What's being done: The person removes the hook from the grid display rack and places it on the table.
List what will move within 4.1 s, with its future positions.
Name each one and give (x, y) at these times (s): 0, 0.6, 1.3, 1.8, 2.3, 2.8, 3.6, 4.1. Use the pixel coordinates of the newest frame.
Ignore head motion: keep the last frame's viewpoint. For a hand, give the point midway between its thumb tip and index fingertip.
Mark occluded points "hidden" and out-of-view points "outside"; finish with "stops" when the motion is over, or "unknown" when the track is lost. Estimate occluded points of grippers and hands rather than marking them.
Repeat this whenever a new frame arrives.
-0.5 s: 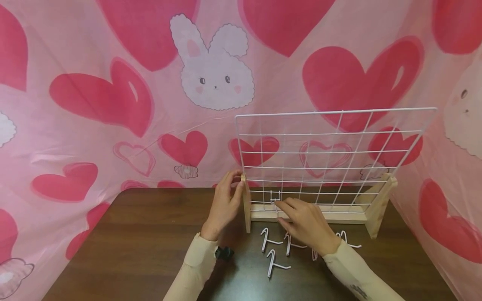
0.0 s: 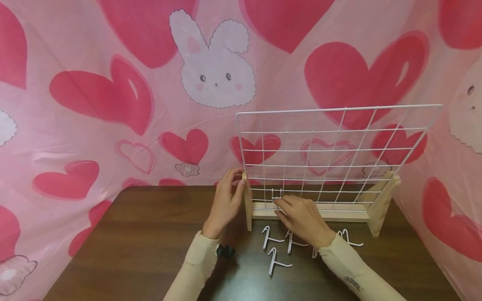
white metal display hook: (277, 198) (276, 198) (275, 197) (282, 210) (286, 226) (291, 236) (302, 253) (306, 262)
right hand: (275, 210) (278, 212) (277, 209) (286, 222) (293, 239) (302, 253) (317, 270) (322, 274)

